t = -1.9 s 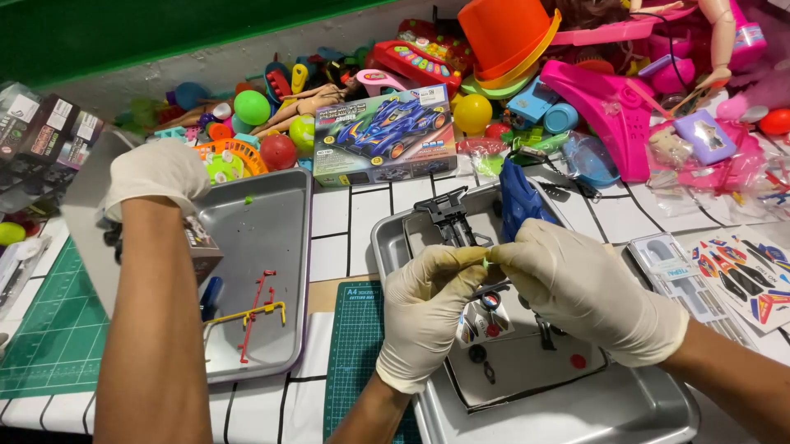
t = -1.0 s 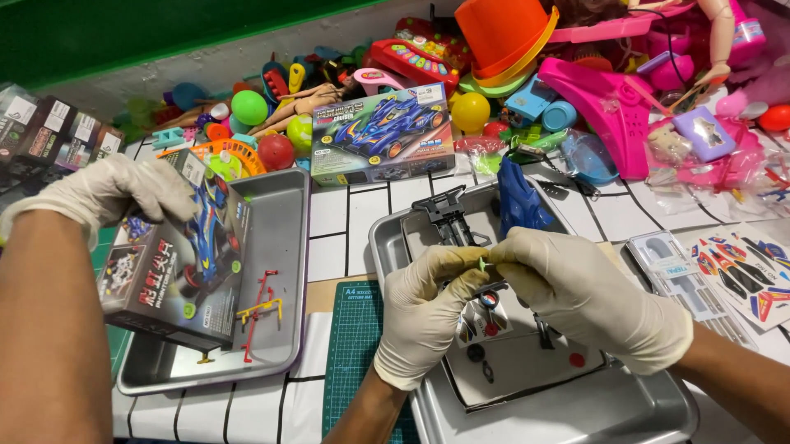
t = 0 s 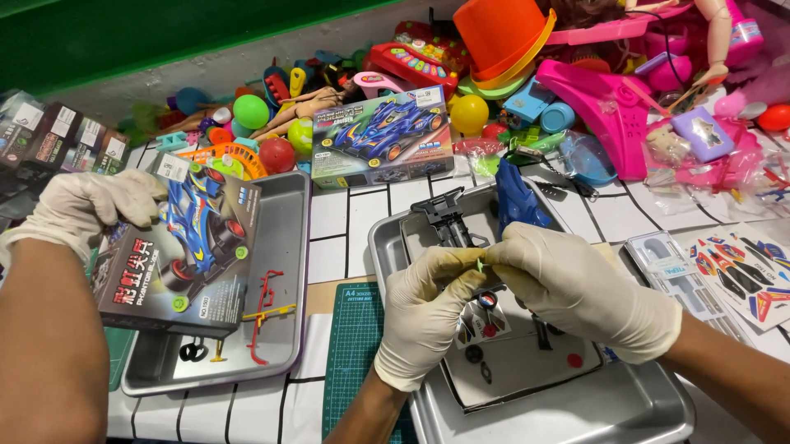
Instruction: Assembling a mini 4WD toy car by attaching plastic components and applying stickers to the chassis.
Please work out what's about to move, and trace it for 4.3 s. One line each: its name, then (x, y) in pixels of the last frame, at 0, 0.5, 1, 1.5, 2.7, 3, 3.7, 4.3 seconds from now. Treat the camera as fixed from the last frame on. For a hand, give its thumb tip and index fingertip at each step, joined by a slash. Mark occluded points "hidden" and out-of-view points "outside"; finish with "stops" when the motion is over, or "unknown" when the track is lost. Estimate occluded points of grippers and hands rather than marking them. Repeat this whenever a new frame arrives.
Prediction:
metal axle with small green gear: (481, 265) (482, 260) (481, 260) (498, 237) (570, 215) hidden hidden hidden
left hand: (481, 278)/(480, 257) (481, 273)/(478, 250) (480, 270)/(478, 248) (465, 251)/(464, 234) (397, 260)/(400, 211) (391, 260)/(401, 207) (392, 259)/(405, 216) (393, 259)/(409, 229)
right hand: (498, 261)/(491, 262) (496, 264)/(489, 254) (499, 259)/(491, 257) (516, 232)/(512, 226) (587, 214)/(588, 213) (619, 233)/(618, 228) (614, 258)/(627, 247) (617, 273)/(618, 265)

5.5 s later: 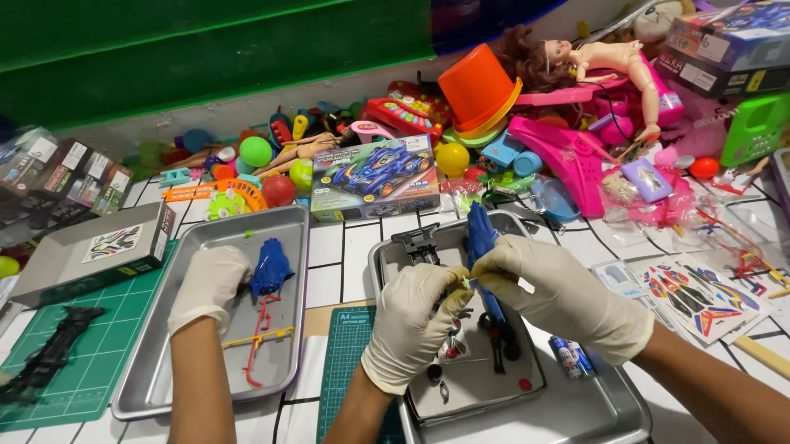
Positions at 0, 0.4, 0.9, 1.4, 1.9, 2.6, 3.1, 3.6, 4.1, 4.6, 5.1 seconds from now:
metal axle with small green gear: (467, 281) (469, 284) (471, 286) (469, 279) (471, 278) (467, 281) (470, 266) (469, 264) (465, 263) (457, 276) (455, 279)
black toy car chassis with motor: (423, 252) (423, 252) (423, 252) (423, 252) (423, 252) (423, 252) (423, 252) (435, 273) (447, 263) (450, 266) (442, 265)
left hand: (467, 290)/(464, 272) (472, 293)/(472, 281) (472, 288)/(466, 285) (465, 280)/(463, 283) (461, 281)/(461, 283) (468, 284)/(459, 277) (401, 271)/(391, 270) (428, 286)/(412, 286) (438, 282)/(427, 279) (444, 291)/(437, 266) (434, 273)/(432, 264)
right hand: (481, 277)/(479, 277) (478, 283)/(473, 280) (482, 287)/(481, 284) (489, 274)/(483, 270) (482, 268)/(481, 268) (487, 271)/(492, 274) (493, 262)/(493, 261) (489, 269)/(487, 263) (485, 266)/(485, 260) (475, 275)/(472, 275) (473, 279)/(471, 279)

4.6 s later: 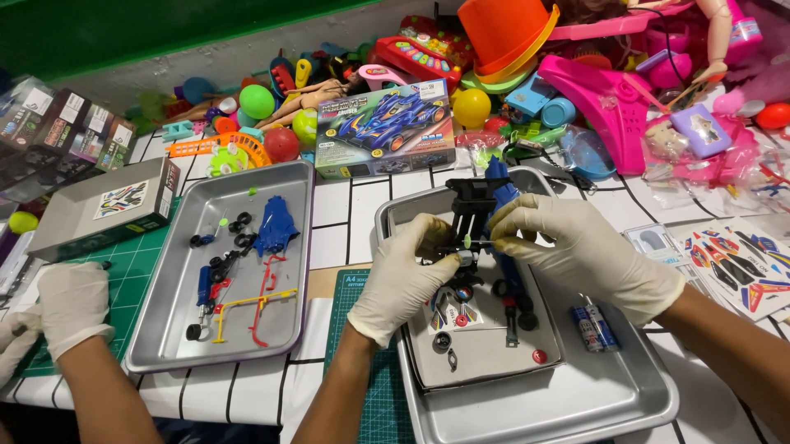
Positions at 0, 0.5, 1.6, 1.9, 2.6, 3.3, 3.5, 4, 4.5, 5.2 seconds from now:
metal axle with small green gear: (475, 243) (473, 246) (534, 190) (514, 221) (492, 221) (481, 232) stops
black toy car chassis with motor: (467, 234) (456, 234) (498, 242) (510, 290) (488, 269) (474, 266) (474, 266) (475, 269) (466, 259) (475, 263)
left hand: (460, 258)/(454, 231) (450, 239)/(447, 229) (430, 258)/(490, 277) (456, 262)/(497, 289) (481, 260)/(484, 236) (476, 244)/(479, 224) (472, 243)/(479, 220) (472, 244)/(482, 224) (452, 233)/(458, 215) (463, 242)/(465, 217)
right hand: (495, 242)/(492, 242) (493, 247)/(490, 246) (547, 193)/(547, 197) (534, 226)/(549, 236) (520, 221)/(523, 213) (519, 227)/(508, 225) (524, 224)/(506, 225) (517, 240)/(504, 234) (513, 239)/(517, 219) (512, 237)/(542, 220)

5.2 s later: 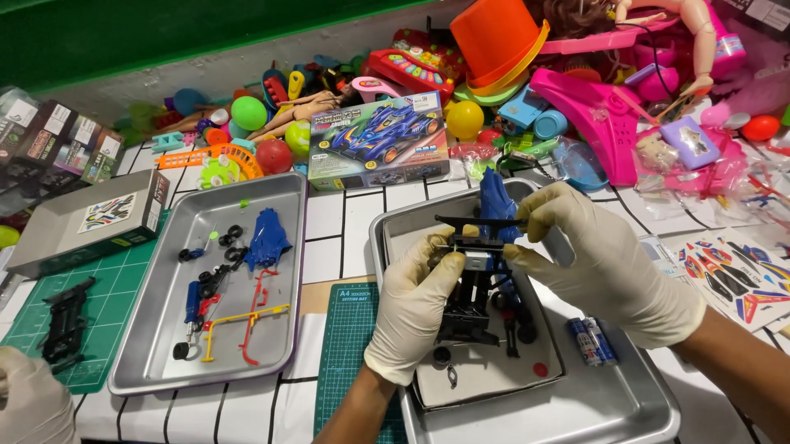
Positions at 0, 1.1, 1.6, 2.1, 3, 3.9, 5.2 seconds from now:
black toy car chassis with motor: (473, 280) (496, 277) (500, 276) (501, 280) (499, 281) (501, 273) (492, 272)
left hand: (459, 256)/(460, 230) (450, 249)/(456, 244) (453, 249)/(456, 246) (453, 253)/(457, 250) (453, 255)/(455, 250) (449, 246)/(451, 241) (468, 257)/(470, 249)
right hand: (509, 251)/(539, 234) (515, 242)/(512, 223) (513, 242)/(504, 221) (514, 239)/(502, 221) (509, 246)/(501, 222) (511, 238)/(506, 216) (518, 228)/(515, 236)

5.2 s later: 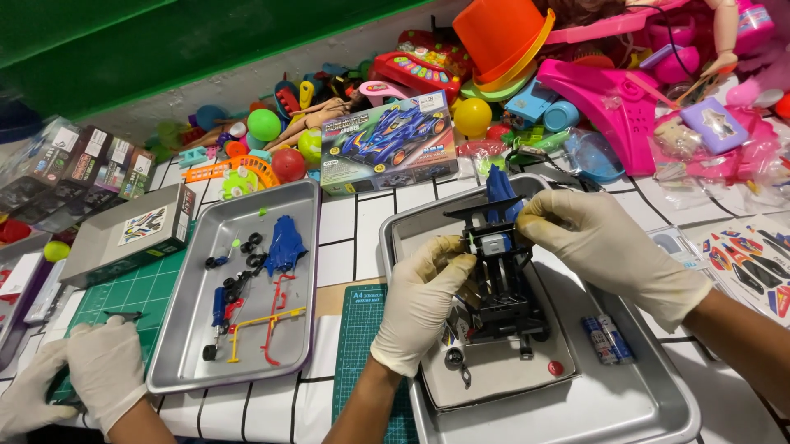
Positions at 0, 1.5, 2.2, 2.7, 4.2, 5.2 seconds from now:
black toy car chassis with motor: (499, 270) (497, 270) (495, 272) (490, 271) (483, 271) (483, 269)
left hand: (472, 257)/(475, 249) (468, 257)/(468, 241) (468, 256)/(458, 238) (465, 251)/(456, 232) (463, 249)/(454, 225) (457, 250)/(447, 222)

